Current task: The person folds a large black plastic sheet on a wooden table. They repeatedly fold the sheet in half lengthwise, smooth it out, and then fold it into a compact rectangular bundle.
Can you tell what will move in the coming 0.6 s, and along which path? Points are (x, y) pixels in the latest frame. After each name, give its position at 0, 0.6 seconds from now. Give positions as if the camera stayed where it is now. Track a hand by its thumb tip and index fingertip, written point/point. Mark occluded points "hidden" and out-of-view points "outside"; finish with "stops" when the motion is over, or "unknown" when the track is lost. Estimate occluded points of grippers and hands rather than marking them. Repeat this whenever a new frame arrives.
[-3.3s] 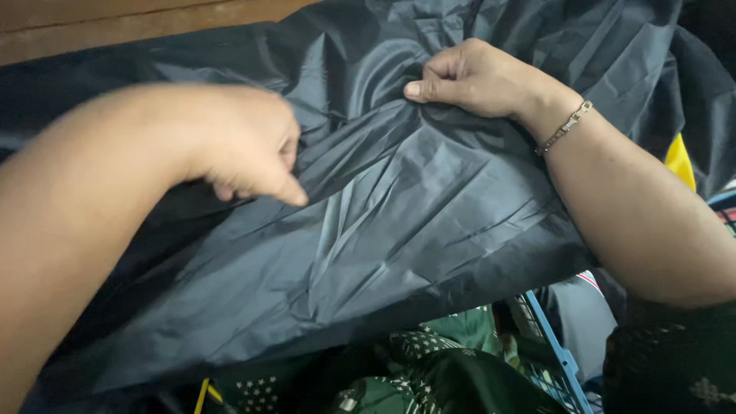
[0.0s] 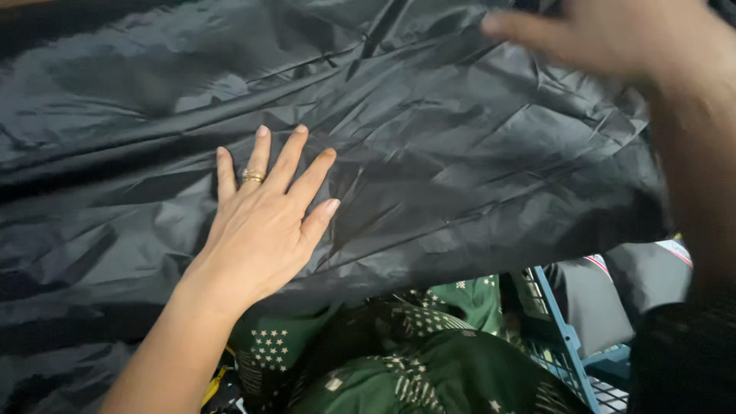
left hand: (333, 211)/(329, 159) (371, 307)/(342, 240)

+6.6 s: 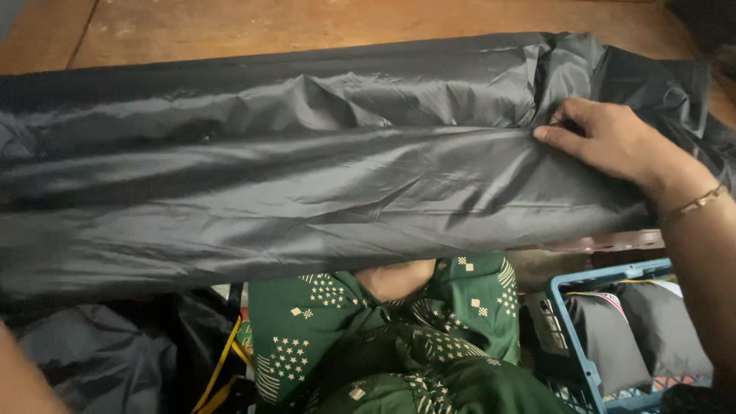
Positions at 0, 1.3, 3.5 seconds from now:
large black plastic sheet: (333, 167) (294, 158) (364, 159)
left hand: (305, 75)/(288, 12) (401, 200)/(373, 147) (203, 204)/(253, 82)
right hand: (542, 138)/(566, 147) (365, 75)/(387, 65) (444, 179)/(428, 185)

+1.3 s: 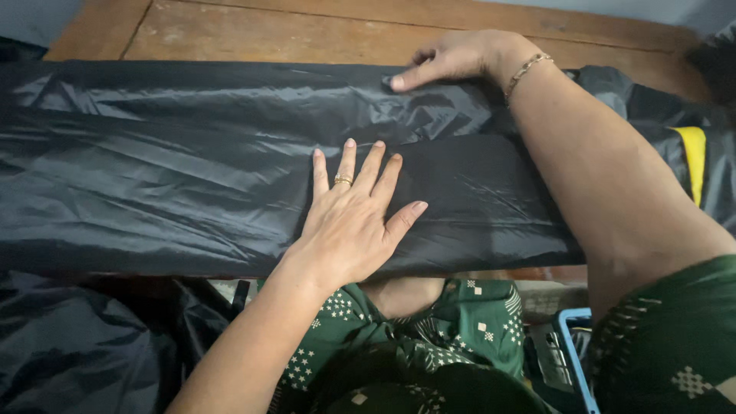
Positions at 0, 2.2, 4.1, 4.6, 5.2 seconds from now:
large black plastic sheet: (322, 167) (392, 172) (397, 180) (403, 187) (430, 182)
left hand: (422, 213)/(397, 162) (234, 202)/(293, 94) unknown
right hand: (396, 96)/(414, 89) (465, 196)/(449, 201) (609, 183)/(625, 125) (626, 185)/(634, 142) (634, 180)/(612, 198)

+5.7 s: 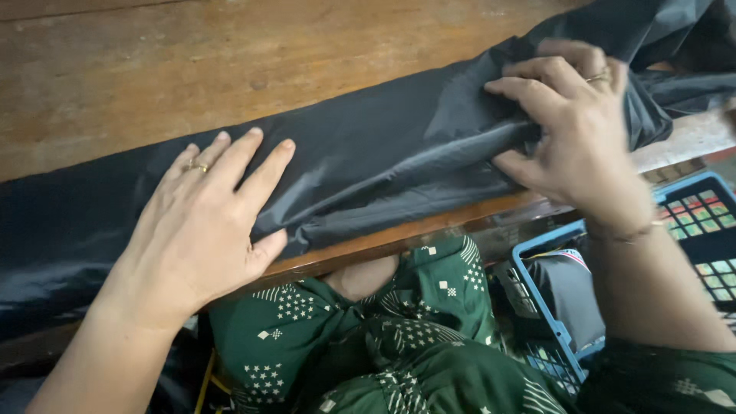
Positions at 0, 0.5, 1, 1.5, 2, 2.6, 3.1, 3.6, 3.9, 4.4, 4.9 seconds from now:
large black plastic sheet: (333, 173) (356, 167) (349, 172) (364, 175) (374, 172) (375, 170) (363, 175) (360, 165) (367, 166) (381, 171) (370, 169)
left hand: (280, 244)/(288, 150) (260, 227)/(298, 163) (259, 197)/(303, 175) (284, 201)/(329, 189) (291, 198)/(331, 187) (287, 196)/(331, 179) (287, 201)/(333, 183) (267, 215)/(316, 171) (271, 202)/(315, 186) (276, 214)/(333, 177) (315, 218)/(344, 197)
right hand: (512, 155)/(498, 93) (584, 152)/(591, 141) (326, 323)/(324, 239) (585, 147)/(577, 132) (714, 47)/(720, 97) (704, 57)/(728, 118) outside (700, 107)/(735, 64) (703, 125)/outside (498, 275)/(481, 222) (546, 175)/(570, 194)

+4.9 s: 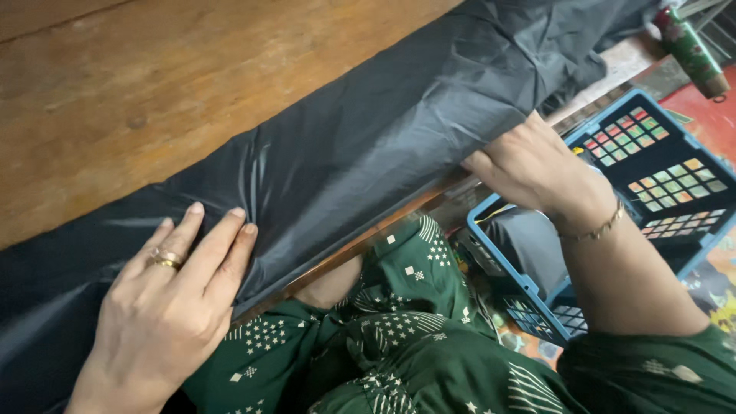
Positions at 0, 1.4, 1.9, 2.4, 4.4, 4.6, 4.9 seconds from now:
large black plastic sheet: (276, 195) (211, 164) (220, 184) (212, 189) (205, 198) (204, 194) (204, 190)
left hand: (223, 270)/(253, 236) (362, 107)/(367, 37) (396, 122)/(423, 95) (415, 149)/(434, 109) (428, 165)/(453, 128) (429, 166)/(457, 129) (421, 175)/(456, 130)
right hand: (468, 152)/(496, 166) (375, 164)/(392, 143) (413, 164)/(395, 120) (494, 67)/(482, 70) unknown

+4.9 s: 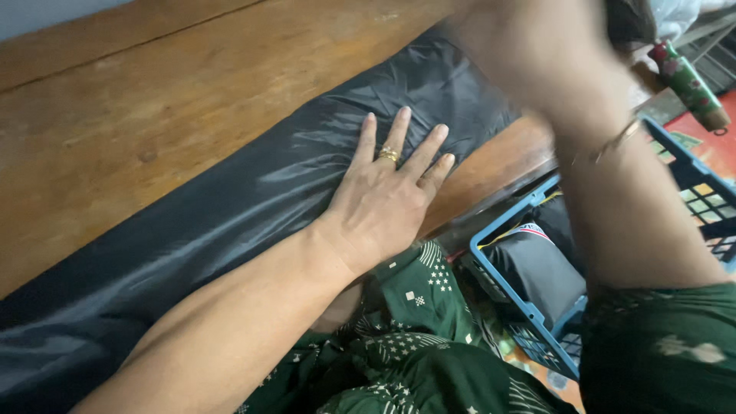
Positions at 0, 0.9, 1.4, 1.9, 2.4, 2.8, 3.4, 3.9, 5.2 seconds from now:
large black plastic sheet: (207, 224) (151, 287) (146, 284) (149, 260) (117, 277) (157, 238) (149, 253) (130, 264) (131, 232)
left hand: (419, 206)/(452, 163) (279, 236)/(284, 171) outside/(14, 320) unknown
right hand: (452, 36)/(489, 31) (421, 108)/(438, 46) (422, 111)/(439, 46) (431, 109)/(455, 40) (377, 183)/(373, 92) (336, 215)/(270, 169) (275, 216)/(228, 193) (269, 190)/(265, 214) (377, 179)/(342, 179)

